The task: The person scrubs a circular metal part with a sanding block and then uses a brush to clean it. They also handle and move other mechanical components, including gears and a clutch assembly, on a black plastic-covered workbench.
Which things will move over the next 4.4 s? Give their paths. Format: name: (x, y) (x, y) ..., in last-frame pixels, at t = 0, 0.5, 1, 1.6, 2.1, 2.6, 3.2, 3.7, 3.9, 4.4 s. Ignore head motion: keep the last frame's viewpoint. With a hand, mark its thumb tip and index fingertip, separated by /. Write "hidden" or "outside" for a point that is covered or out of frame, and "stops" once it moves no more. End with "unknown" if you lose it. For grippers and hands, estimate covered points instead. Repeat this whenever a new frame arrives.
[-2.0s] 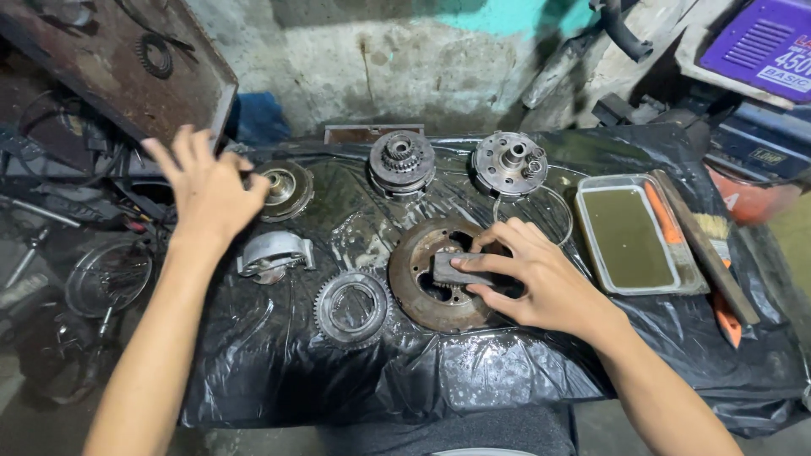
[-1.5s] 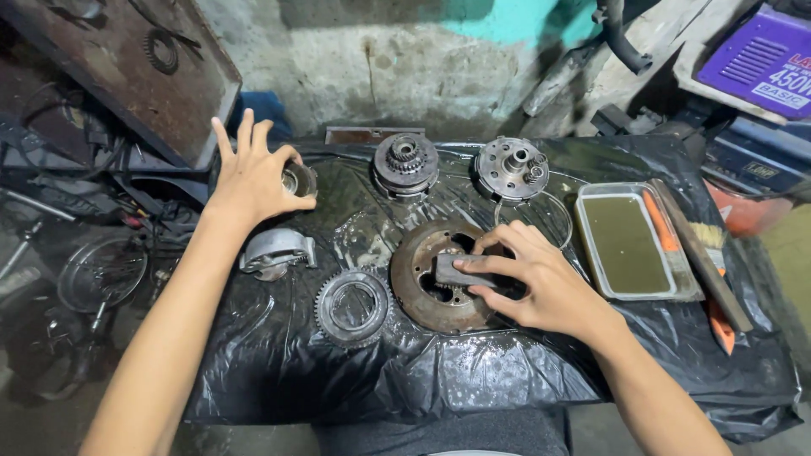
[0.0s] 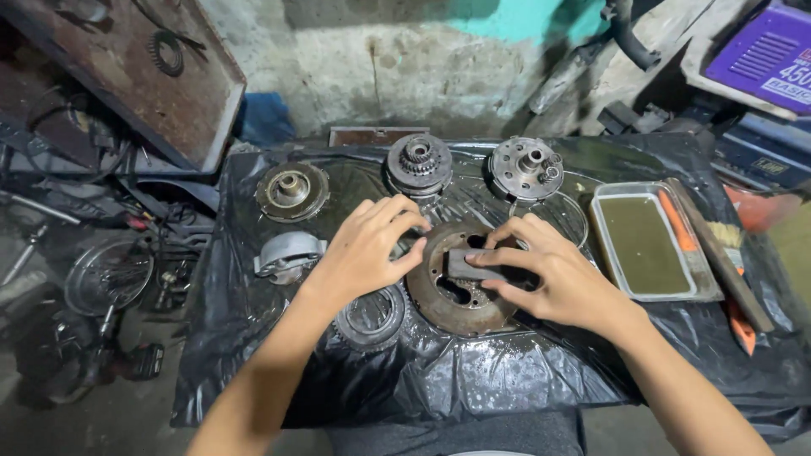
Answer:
dark gray scrubbing block brush: (476, 265) (492, 272) (499, 252) (468, 268) (485, 263) (482, 271) (486, 272) (484, 277) (466, 271) (460, 305)
brass-toned clutch plate with hub: (293, 191) (293, 191) (293, 191) (293, 191) (293, 191) (292, 189) (280, 182) stops
left hand: (427, 243)/(422, 230) (422, 240)/(418, 229) (414, 237)/(414, 225) (409, 236)/(411, 225) (315, 195)/(308, 178) (307, 218)/(292, 202) (295, 211)/(275, 201) (322, 188)/(313, 182) (354, 196)/(346, 189) (364, 205)/(362, 196)
right hand: (488, 286)/(478, 268) (502, 296)/(491, 275) (506, 269)/(496, 250) (482, 279)/(477, 267) (497, 282)/(487, 262) (489, 289)/(481, 274) (497, 291)/(484, 274) (496, 297)/(482, 277) (472, 290)/(462, 274) (477, 319)/(465, 310)

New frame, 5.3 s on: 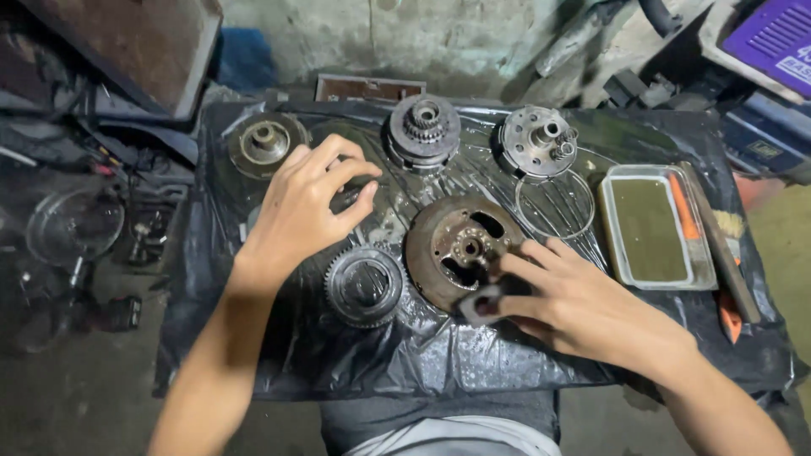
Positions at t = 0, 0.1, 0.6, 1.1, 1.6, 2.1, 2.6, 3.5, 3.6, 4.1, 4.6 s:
dark gray scrubbing block brush: (489, 303) (459, 295) (503, 281) (515, 266) (508, 265) (517, 249) (500, 264) (515, 256) (516, 258) (501, 278) (521, 236)
left hand: (371, 190)/(372, 178) (377, 192)/(380, 180) (422, 230)/(425, 214) (431, 228)/(427, 209) (427, 226)/(425, 215) (425, 212)/(411, 214) (424, 207)/(430, 191) (424, 213)/(424, 196) (425, 214)/(429, 187) (415, 217)/(422, 198) (420, 213)/(426, 191)
right hand: (521, 325)/(509, 311) (487, 318)/(464, 303) (503, 309)/(505, 293) (512, 287)/(514, 277) (504, 285)/(501, 273) (519, 272)/(517, 261) (502, 289)/(497, 277) (520, 280)/(512, 265) (518, 287)/(510, 270) (509, 307)/(495, 282) (521, 264)/(514, 247)

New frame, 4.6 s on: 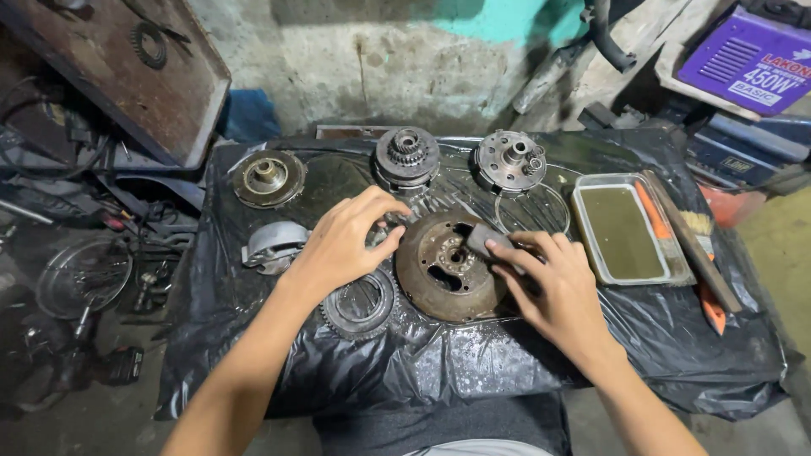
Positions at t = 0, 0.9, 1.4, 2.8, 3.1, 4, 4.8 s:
dark gray scrubbing block brush: (495, 246) (411, 257) (433, 242) (443, 228) (439, 235) (437, 251) (448, 231)
toothed steel ring gear: (359, 300) (359, 300) (359, 300) (359, 300) (363, 301) (311, 329) (311, 329)
left hand: (403, 231)/(407, 212) (392, 221)/(404, 206) (392, 221)/(401, 206) (384, 251)/(377, 243) (357, 289)/(352, 267) (324, 272)/(316, 250) (423, 190)/(428, 134)
right hand: (498, 271)/(490, 257) (428, 263)/(423, 262) (450, 254)/(443, 250) (456, 239)/(442, 229) (453, 247)/(437, 236) (456, 267)/(436, 250) (459, 246)/(444, 232)

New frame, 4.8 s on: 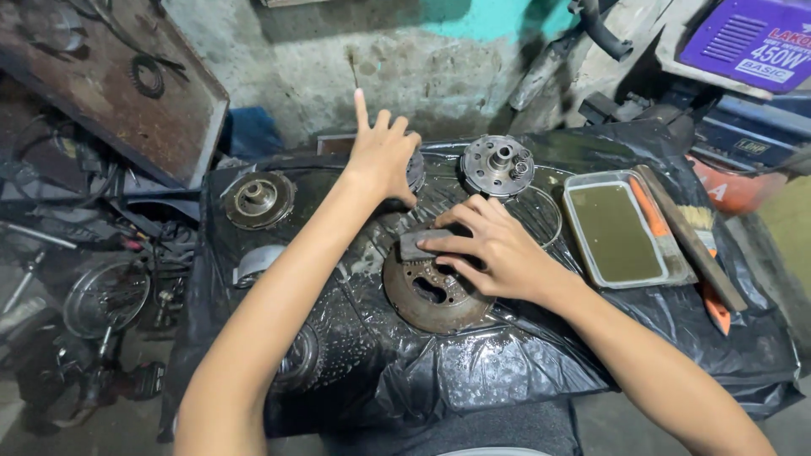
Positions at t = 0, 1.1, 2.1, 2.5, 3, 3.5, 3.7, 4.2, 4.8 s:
dark gray scrubbing block brush: (427, 244) (429, 246) (424, 263) (434, 261) (429, 262) (427, 261) (432, 248) (427, 260) (431, 243)
clutch assembly with sprocket gear: (400, 168) (352, 187) (319, 191) stops
silver perforated clutch hub: (497, 166) (497, 166) (502, 168) (507, 170) (459, 169) (395, 175) (391, 180) stops
left hand: (409, 200)/(411, 143) (363, 223)/(369, 168) (495, 209)/(504, 127) (504, 205)/(516, 141) (463, 207)/(466, 141) (400, 213)/(401, 147) (398, 217)/(400, 152) (406, 224)/(411, 154) (372, 198)/(376, 159)
right hand: (440, 260)/(424, 246) (440, 259)/(425, 247) (439, 280)/(425, 266) (440, 276)/(429, 264) (440, 275)/(426, 265) (439, 274)/(426, 264) (446, 264)/(432, 253) (442, 273)/(430, 261) (442, 266)/(431, 252)

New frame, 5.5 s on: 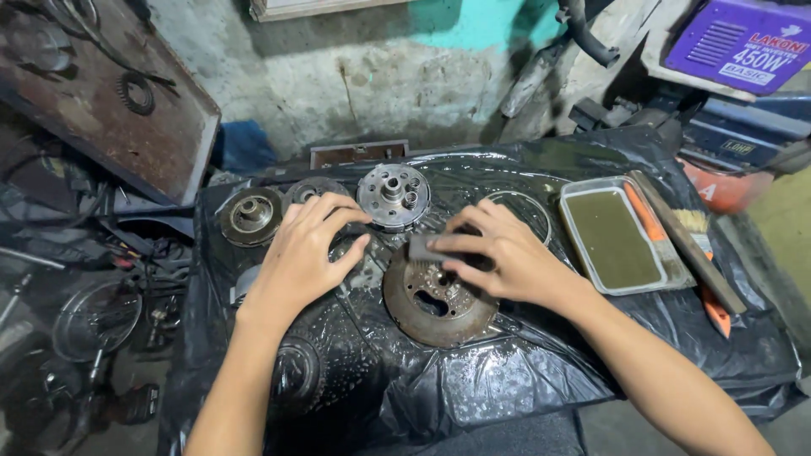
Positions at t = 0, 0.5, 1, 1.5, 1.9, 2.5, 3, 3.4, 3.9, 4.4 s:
dark gray scrubbing block brush: (436, 248) (437, 259) (442, 260) (438, 276) (472, 318) (502, 278) (481, 312) (458, 345) (470, 339) (450, 351)
left hand: (368, 241)/(365, 225) (342, 238)/(338, 227) (322, 228)/(321, 221) (326, 230)/(325, 225) (324, 232)/(323, 228) (336, 234)/(333, 228) (334, 237)/(332, 230) (332, 235)/(330, 232) (318, 227)/(317, 225) (319, 229)/(317, 228)
right hand: (449, 267)/(434, 250) (447, 278)/(434, 260) (456, 279)/(441, 261) (454, 293)/(442, 283) (481, 345)/(469, 322) (500, 298)/(499, 285) (486, 334)/(481, 325) (467, 371)/(458, 344) (478, 362)/(472, 342) (466, 365)/(449, 349)

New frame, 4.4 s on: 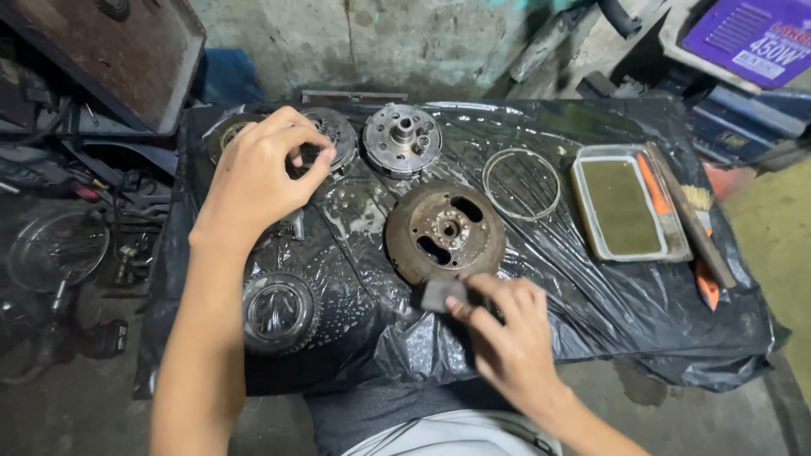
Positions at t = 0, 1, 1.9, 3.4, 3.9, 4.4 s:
dark gray scrubbing block brush: (450, 299) (388, 230) (427, 192) (412, 220) (495, 227) (452, 235)
right hand: (465, 314)/(451, 296) (436, 262)/(404, 230) (452, 204)/(444, 190) (442, 247)/(433, 240) (509, 255)/(503, 242) (473, 261)/(465, 258)

